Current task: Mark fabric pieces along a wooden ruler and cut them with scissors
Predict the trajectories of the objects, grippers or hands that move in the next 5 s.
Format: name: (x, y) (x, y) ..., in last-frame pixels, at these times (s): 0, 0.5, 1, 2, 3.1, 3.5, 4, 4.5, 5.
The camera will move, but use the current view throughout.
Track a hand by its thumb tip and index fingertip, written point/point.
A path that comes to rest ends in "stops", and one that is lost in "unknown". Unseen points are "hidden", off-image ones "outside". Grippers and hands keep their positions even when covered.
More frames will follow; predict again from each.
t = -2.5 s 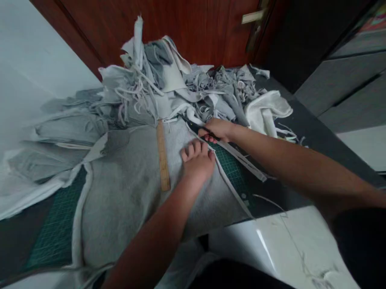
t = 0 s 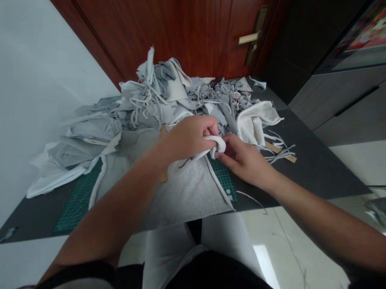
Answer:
long pale fabric strip: (216, 144) (191, 142) (228, 119) stops
large gray fabric piece: (166, 183) (166, 183) (166, 183) (173, 178) (170, 180) (171, 182) (173, 185) stops
wooden ruler: (163, 157) (163, 157) (163, 157) (157, 157) (171, 154) (171, 154) (171, 160) stops
left hand: (211, 145)/(213, 141) (160, 141)/(160, 139) (158, 140)/(160, 138) (158, 149)/(159, 140) (126, 158)/(129, 148) (142, 152)/(144, 143) (171, 143)/(172, 133) (170, 146)/(172, 136) (170, 146)/(172, 136)
right hand: (219, 154)/(218, 150) (216, 145)/(222, 146) (231, 123)/(234, 117) (198, 146)/(200, 136) (189, 141)/(196, 129) (176, 149)/(181, 139) (176, 146)/(179, 137) (183, 130)/(184, 125) (187, 126)/(186, 127)

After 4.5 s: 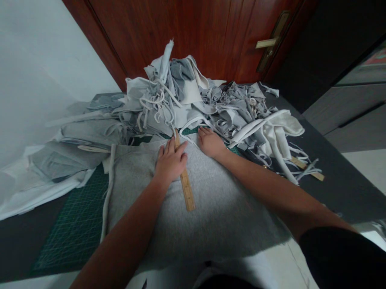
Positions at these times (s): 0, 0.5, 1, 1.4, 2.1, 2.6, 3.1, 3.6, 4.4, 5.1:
large gray fabric piece: (187, 205) (187, 204) (187, 203) (185, 204) (188, 203) (197, 197) (194, 198) (183, 215) outside (233, 106)
wooden ruler: (184, 174) (184, 173) (185, 175) (185, 175) (177, 179) (146, 193) (80, 267) (149, 255) (149, 198) (135, 168)
left hand: (184, 155)/(187, 142) (185, 154)/(186, 143) (184, 154)/(186, 143) (184, 153)/(185, 143) (176, 151)/(175, 143) (156, 163)/(161, 160) (115, 198)/(102, 199) (170, 187)/(168, 189) (166, 168)/(170, 155) (146, 167)/(148, 152)
right hand: (198, 137)/(198, 130) (203, 132)/(200, 133) (180, 133)/(181, 133) (186, 133)/(183, 135) (232, 177)/(232, 177) (246, 184)/(250, 182) (250, 182)/(253, 184) (174, 213)/(182, 199) outside (151, 129)/(156, 127)

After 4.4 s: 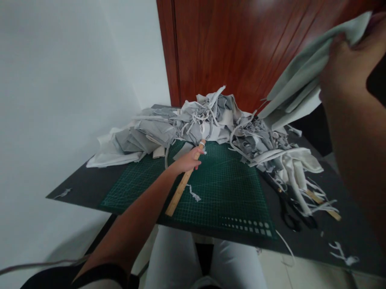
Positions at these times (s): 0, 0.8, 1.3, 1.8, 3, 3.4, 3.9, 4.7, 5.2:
large gray fabric piece: (311, 72) (259, 131) stops
wooden ruler: (185, 180) (178, 158) (166, 166) (154, 174) (166, 166) stops
cream rectangular fabric piece: hidden hidden hidden hidden (163, 134) (174, 126) (200, 134) (234, 204) (250, 191)
left hand: (199, 163)/(204, 155) (183, 160)/(186, 150) unknown
right hand: (334, 37)/(301, 62) (198, 133)/(200, 133) (138, 141)/(141, 131) (146, 138)/(146, 136) (168, 128)/(166, 130) (190, 110)/(186, 111) (236, 119)/(249, 130) (233, 187)/(240, 182) (261, 160)/(258, 166)

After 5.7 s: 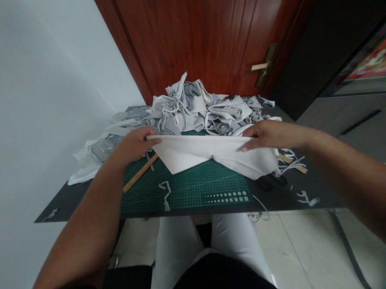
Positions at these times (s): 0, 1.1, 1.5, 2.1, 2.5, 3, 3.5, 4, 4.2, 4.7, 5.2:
wooden ruler: (144, 170) (144, 170) (144, 170) (144, 170) (144, 170) (144, 166) (143, 157) (188, 177) (195, 177) (210, 171) (207, 167)
cream rectangular fabric piece: (212, 151) (200, 164) (201, 172) (195, 175) (194, 170) (191, 172) (187, 172) stops
small crooked gray fabric scrap: (166, 193) (166, 193) (142, 180) hidden hidden hidden hidden hidden hidden hidden hidden
left hand: (160, 141)/(154, 142) (158, 196)/(161, 184) (130, 184)/(134, 181) (198, 167)/(199, 160) (179, 159)/(180, 151) (148, 163)/(146, 161) (143, 165)/(140, 168) (192, 172)/(188, 176) (200, 176)/(196, 178) (205, 158)/(207, 155) (204, 154)/(207, 150)
right hand: (240, 149)/(243, 150) (204, 176)/(202, 168) (206, 190)/(201, 178) (207, 179)/(204, 174) (211, 162)/(214, 151) (207, 160)/(214, 148) (207, 160)/(214, 149) (198, 166)/(201, 169) (195, 177)/(199, 177) (209, 170)/(212, 171) (215, 189)/(212, 187)

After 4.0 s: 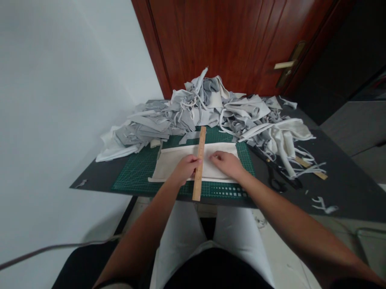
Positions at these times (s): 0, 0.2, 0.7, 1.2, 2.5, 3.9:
wooden ruler: (200, 164) (206, 166) (221, 162) (219, 158) (233, 158) (228, 161)
left hand: (203, 161)/(199, 164) (210, 166)/(206, 168) (216, 151)/(219, 148) (216, 147)/(219, 143) (222, 148)/(226, 140) (231, 160)/(226, 145)
right hand: (209, 156)/(212, 160) (205, 167)/(209, 167) (220, 162)/(222, 164) (224, 180)/(221, 179) (231, 178)/(236, 175) (245, 187)/(240, 184)

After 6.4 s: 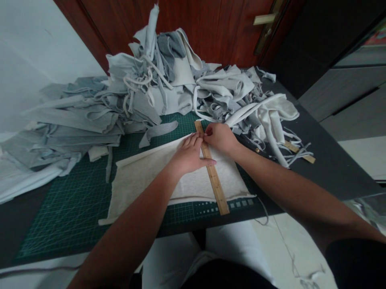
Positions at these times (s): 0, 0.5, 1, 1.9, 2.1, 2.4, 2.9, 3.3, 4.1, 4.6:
right hand: (205, 135)/(206, 135) (205, 134)/(205, 137) (207, 136)/(204, 138) (206, 141)/(208, 144) (206, 139)/(207, 141) (207, 142)/(207, 144) (208, 149)/(207, 150) (214, 153)/(209, 154) (210, 142)/(204, 144) (208, 139)/(204, 140)

